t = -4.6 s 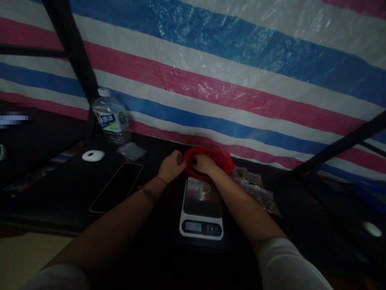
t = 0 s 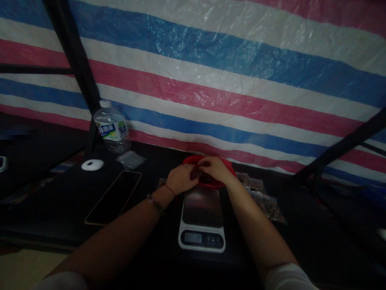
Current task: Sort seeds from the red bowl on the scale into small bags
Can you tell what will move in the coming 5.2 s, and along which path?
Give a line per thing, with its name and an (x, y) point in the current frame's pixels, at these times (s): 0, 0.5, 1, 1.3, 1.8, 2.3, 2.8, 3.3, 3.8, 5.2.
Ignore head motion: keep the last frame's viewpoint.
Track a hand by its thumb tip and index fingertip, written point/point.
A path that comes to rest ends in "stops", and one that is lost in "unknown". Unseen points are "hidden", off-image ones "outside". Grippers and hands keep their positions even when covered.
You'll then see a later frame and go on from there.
small clear plastic seed bag: (195, 172) (196, 172) (196, 172) (197, 172) (196, 172) (196, 172) (196, 173) (188, 167) (185, 164) (181, 161)
left hand: (197, 177)/(196, 171) (197, 176)/(196, 171) (198, 177)/(197, 172) (199, 176)/(197, 171) (198, 176)/(196, 172) (197, 177)/(196, 172) (199, 177)/(197, 173) (192, 168)/(189, 159) (188, 164)/(188, 158) (185, 163)/(184, 157)
right hand: (201, 168)/(196, 167) (209, 180)/(207, 179) (209, 176)/(206, 176) (207, 178)/(206, 177) (209, 178)/(207, 177) (211, 174)/(207, 173) (202, 171)/(195, 169) (207, 166)/(200, 168) (193, 172)/(190, 171) (185, 171)/(180, 170)

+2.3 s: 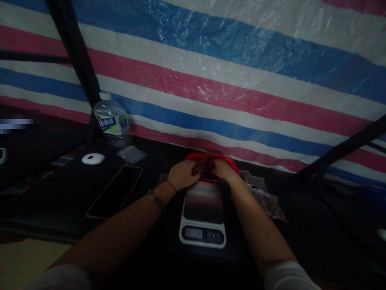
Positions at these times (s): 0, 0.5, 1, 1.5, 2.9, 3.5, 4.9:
small clear plastic seed bag: (198, 168) (197, 169) (190, 163) (186, 160) (183, 157) (183, 158) (197, 168)
left hand: (199, 173)/(198, 168) (200, 174)/(198, 169) (194, 164)/(191, 155) (190, 161)/(189, 154) (186, 159)/(185, 153) (188, 160)/(187, 154) (200, 173)/(199, 166)
right hand: (213, 171)/(209, 169) (203, 168)/(196, 165) (209, 163)/(202, 164) (194, 168)/(192, 167) (186, 167)/(181, 166) (197, 168)/(193, 166) (207, 161)/(200, 160)

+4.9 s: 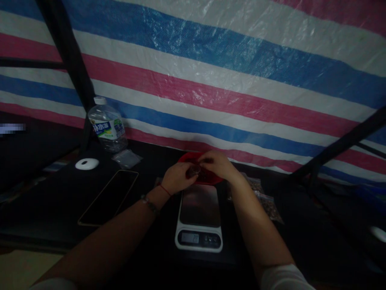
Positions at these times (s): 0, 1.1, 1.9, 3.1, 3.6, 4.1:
left hand: (196, 176)/(196, 169) (192, 169)/(191, 160) stops
right hand: (203, 164)/(196, 163) (198, 177)/(194, 176) (202, 164)/(199, 162) (200, 166)/(193, 165) (197, 167)/(195, 167) unknown

